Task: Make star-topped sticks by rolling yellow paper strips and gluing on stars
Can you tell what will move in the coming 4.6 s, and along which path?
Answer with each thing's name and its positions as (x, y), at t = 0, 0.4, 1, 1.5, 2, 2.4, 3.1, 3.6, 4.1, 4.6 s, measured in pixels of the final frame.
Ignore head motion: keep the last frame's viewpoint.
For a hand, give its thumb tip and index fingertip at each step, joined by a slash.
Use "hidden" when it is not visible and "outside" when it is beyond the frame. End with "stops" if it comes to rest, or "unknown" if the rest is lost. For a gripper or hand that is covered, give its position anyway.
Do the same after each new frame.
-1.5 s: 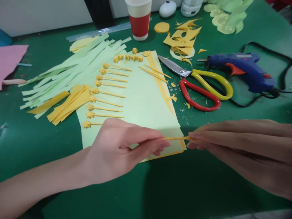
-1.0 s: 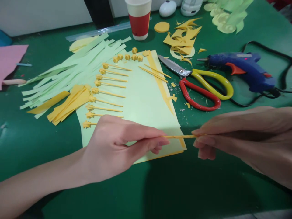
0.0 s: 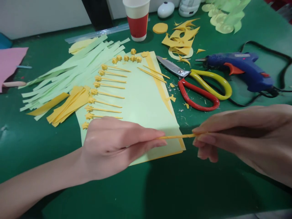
rolled yellow paper stick: (179, 137) (178, 135) (181, 123) (179, 122) (177, 138) (176, 133) (174, 121) (166, 144) (170, 143) (168, 145)
left hand: (161, 142)/(164, 141) (163, 140)/(162, 141) (152, 122)/(154, 139) (151, 122)/(149, 136) (161, 144)/(164, 139) (156, 137)/(159, 139) (152, 118)/(138, 144) (165, 149)/(166, 149) (165, 151)/(165, 154) (167, 153)/(166, 153)
right hand: (197, 141)/(200, 139) (201, 137)/(197, 135) (212, 127)/(207, 124) (206, 123)/(207, 121) (196, 139)/(197, 139) (191, 135)/(192, 135) (197, 116)/(195, 123) (165, 152)/(168, 149) (171, 145)/(165, 151) (170, 153)/(169, 150)

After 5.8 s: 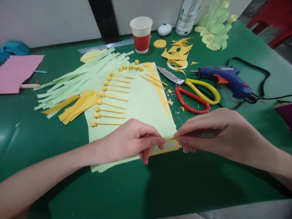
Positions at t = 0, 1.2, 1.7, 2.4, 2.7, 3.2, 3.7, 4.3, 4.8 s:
rolled yellow paper stick: (171, 139) (178, 122) (180, 121) (169, 121) (171, 124) (172, 125) (176, 126) (158, 140) (157, 139)
left hand: (161, 139)/(163, 153) (161, 127)/(154, 135) (159, 125)/(154, 138) (162, 132)/(159, 126) (154, 135)/(157, 130) (158, 130)/(156, 142) (158, 135)/(148, 153) (161, 144)/(161, 151) (158, 143)/(159, 149)
right hand: (177, 138)/(177, 144) (198, 119)/(199, 123) (201, 117)/(203, 119) (190, 120)/(191, 123) (186, 130)/(187, 126) (187, 122)/(186, 129) (197, 122)/(196, 130) (160, 141)/(159, 146) (159, 141)/(158, 143)

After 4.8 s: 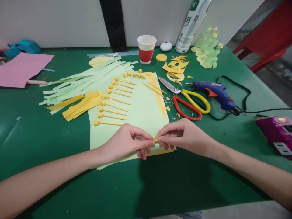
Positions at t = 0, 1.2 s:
left hand: (156, 143)/(156, 149) (153, 142)/(158, 143)

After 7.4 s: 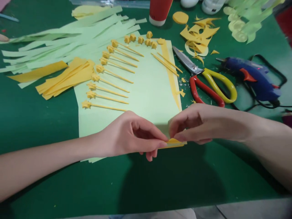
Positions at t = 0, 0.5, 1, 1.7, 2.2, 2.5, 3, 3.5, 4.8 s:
rolled yellow paper stick: (171, 142) (170, 152) (171, 156) (172, 157) (173, 157) (173, 157) (175, 157) (171, 147) (165, 65)
left hand: (164, 148)/(168, 151) (164, 155)/(169, 157) (163, 156)/(166, 159) (165, 156)/(166, 161) (166, 154)/(167, 161) (167, 153)/(166, 162) (168, 150)/(169, 158) (167, 146)/(166, 153) unknown
right hand: (171, 137)/(173, 143) (170, 150)/(177, 156) (172, 160)/(174, 160) (171, 160)/(175, 160) (169, 153)/(175, 160) (168, 151)/(174, 160) (170, 157)/(176, 161) unknown

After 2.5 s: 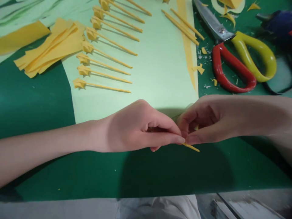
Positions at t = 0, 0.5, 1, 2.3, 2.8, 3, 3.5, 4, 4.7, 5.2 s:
rolled yellow paper stick: (188, 145) (189, 145) (184, 134) (178, 31) (172, 28) (171, 29) (168, 32) stops
flat yellow paper strip: (22, 37) (22, 37) (22, 37) (22, 37) (22, 37) (22, 37) (13, 41) hidden (189, 128) (184, 131)
left hand: (181, 142)/(179, 150) (183, 138)/(181, 146) (182, 133)/(178, 140) unknown
right hand: (181, 138)/(188, 149) (184, 145)/(191, 150) unknown

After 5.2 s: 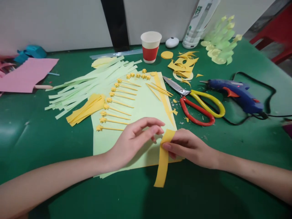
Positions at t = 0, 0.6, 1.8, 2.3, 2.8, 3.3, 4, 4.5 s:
flat yellow paper strip: (163, 159) (177, 165) (170, 158) (168, 158) (169, 160) (170, 157) (171, 155) (170, 167)
left hand: (159, 126)/(165, 126) (167, 141)/(170, 144) (161, 137)/(161, 144) (161, 137)/(162, 143) (165, 142)/(164, 144) (165, 142)/(167, 143) (164, 143)/(168, 145) (170, 157)/(166, 155)
right hand: (161, 146)/(173, 157) (163, 145)/(180, 155) (163, 147)/(181, 154) (163, 147)/(180, 154) (162, 148)/(181, 154) (161, 146)/(179, 152) (167, 143)/(176, 152) (171, 155)/(180, 162)

